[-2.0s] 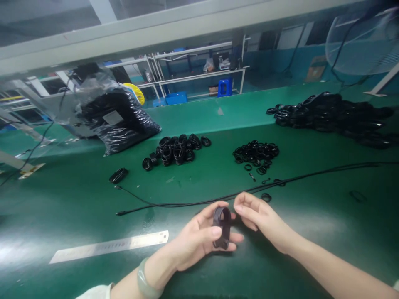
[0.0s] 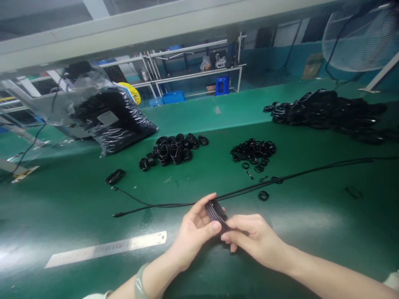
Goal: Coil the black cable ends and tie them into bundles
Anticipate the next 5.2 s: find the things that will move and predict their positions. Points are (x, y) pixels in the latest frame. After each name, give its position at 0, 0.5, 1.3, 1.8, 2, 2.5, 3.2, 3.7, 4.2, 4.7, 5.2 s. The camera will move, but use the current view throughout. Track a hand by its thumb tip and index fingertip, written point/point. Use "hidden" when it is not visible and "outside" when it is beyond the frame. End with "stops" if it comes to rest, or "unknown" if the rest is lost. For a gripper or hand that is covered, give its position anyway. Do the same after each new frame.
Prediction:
coiled black cable: (218, 217) (217, 219) (218, 233) (221, 229) (227, 228) (225, 235) (220, 227) (218, 231) (219, 230) (221, 230) (236, 263)
left hand: (222, 225)/(215, 195) (228, 240)/(222, 198) (224, 257)/(221, 213) (233, 268)/(224, 203) (218, 223)/(224, 203) (223, 246)/(231, 215) (232, 254)/(223, 212) (223, 257)/(220, 214) (225, 256)/(223, 214) (225, 235)/(232, 214) (228, 284)/(239, 288)
right hand: (221, 235)/(225, 245) (226, 232)/(222, 229) (228, 222)/(234, 230) (227, 230)/(219, 225) (227, 220)/(220, 215) (230, 213)/(222, 202) (228, 234)/(232, 237) (227, 221)/(230, 228) (230, 219)/(230, 219) (228, 215)/(225, 216) (251, 264)/(240, 242)

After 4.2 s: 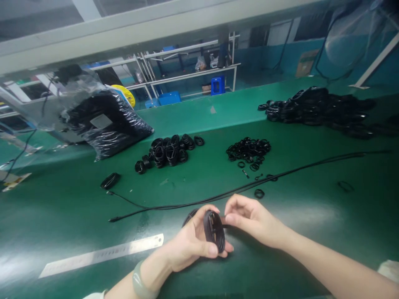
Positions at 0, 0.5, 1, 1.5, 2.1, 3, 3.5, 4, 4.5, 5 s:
coiled black cable: (214, 231) (217, 230) (232, 263) (221, 222) (221, 223) (186, 216) (187, 152) (187, 144) hidden hidden
coiled black cable: (190, 218) (190, 218) (190, 218) (190, 218) (190, 218) (193, 231) (195, 156) (193, 149) hidden hidden
long black USB cable: (245, 188) (245, 188) (245, 188) (245, 188) (245, 188) (245, 188) (245, 188) (245, 188) (236, 179) (246, 163)
left hand: (220, 257)/(219, 215) (220, 235)/(228, 214) (223, 285)/(235, 288) (213, 227)/(218, 242) (214, 232)/(210, 231) (191, 235)/(189, 234) (192, 164)/(191, 163) (195, 160)/(191, 153) (203, 196)/(205, 194) (182, 184)/(182, 191)
right hand: (225, 219)/(226, 219) (224, 215)/(221, 216) (246, 263)/(236, 241) (229, 225)/(230, 217) (233, 228)/(225, 216) (227, 201)/(225, 203) (225, 200)/(225, 203) (227, 192)/(223, 195) (252, 172)/(246, 177) (315, 141)/(302, 143)

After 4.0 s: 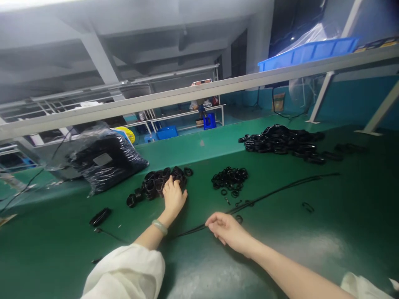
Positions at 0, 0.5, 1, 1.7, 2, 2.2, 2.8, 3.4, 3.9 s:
long black USB cable: (228, 213) (220, 208) (225, 193) (210, 196) (205, 203) (204, 205) (184, 241) (190, 263) (188, 268)
left hand: (185, 192)/(182, 185) (189, 228)/(193, 226) (170, 215)/(170, 223) (203, 248)/(211, 260) (204, 269)/(220, 255) (203, 285)/(223, 246) (184, 269)/(197, 220) (187, 236)/(189, 209) (187, 242)/(194, 215)
right hand: (209, 222)/(207, 225) (231, 201)/(227, 205) (274, 172)/(269, 173) (226, 196)/(214, 190) (222, 203)/(211, 197) (222, 206)/(210, 199) (213, 225)/(207, 226) (198, 272)/(208, 278) (195, 281)/(205, 286)

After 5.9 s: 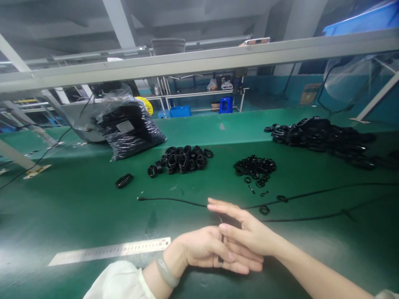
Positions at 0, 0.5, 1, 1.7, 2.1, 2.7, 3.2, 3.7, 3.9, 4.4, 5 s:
long black USB cable: (221, 223) (194, 213) (212, 226) (206, 225) (210, 223) (199, 215) (217, 229) (196, 203) (203, 210) (208, 227) (212, 220)
left hand: (238, 265)/(258, 253) (207, 242)/(227, 200) (217, 219)/(229, 209) (217, 225)/(233, 202) (219, 212)/(227, 205) (206, 198)/(220, 190) (225, 216)/(238, 219) (195, 187)/(207, 179) (209, 198)/(216, 191) (217, 207)/(233, 214) (220, 208)/(227, 201)

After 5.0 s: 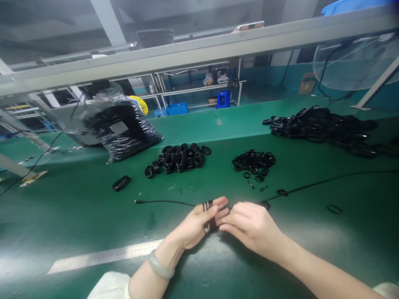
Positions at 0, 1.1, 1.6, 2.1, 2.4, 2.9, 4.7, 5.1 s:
long black USB cable: (210, 220) (217, 229) (211, 213) (213, 220) (218, 219) (221, 228) (205, 206) (212, 214)
left hand: (219, 207)/(225, 199) (227, 222)/(237, 211) (213, 200)/(224, 193) (221, 208)/(233, 203) (236, 232)/(245, 239) (243, 247)/(245, 244) (215, 195)/(223, 200) unknown
right hand: (224, 224)/(225, 228) (219, 229)/(220, 238) (257, 184)/(242, 183) (317, 158)/(302, 159) (215, 227)/(208, 213) (213, 244)/(210, 224) (218, 213)/(219, 181) (212, 246)/(204, 204)

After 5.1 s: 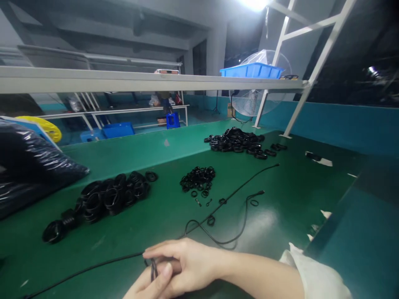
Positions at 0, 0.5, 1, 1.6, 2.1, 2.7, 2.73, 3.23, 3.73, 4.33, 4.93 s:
long black USB cable: (152, 268) (157, 286) (156, 298) (148, 279) (164, 281) (167, 290) (167, 286) outside (144, 296) (145, 276) (143, 298)
right hand: outside/(142, 258) outside/(154, 276) (157, 285)/(143, 273) (162, 277)/(149, 248) outside/(148, 290) outside outside/(150, 293) (156, 284)/(158, 295) (160, 278)/(150, 291) outside outside

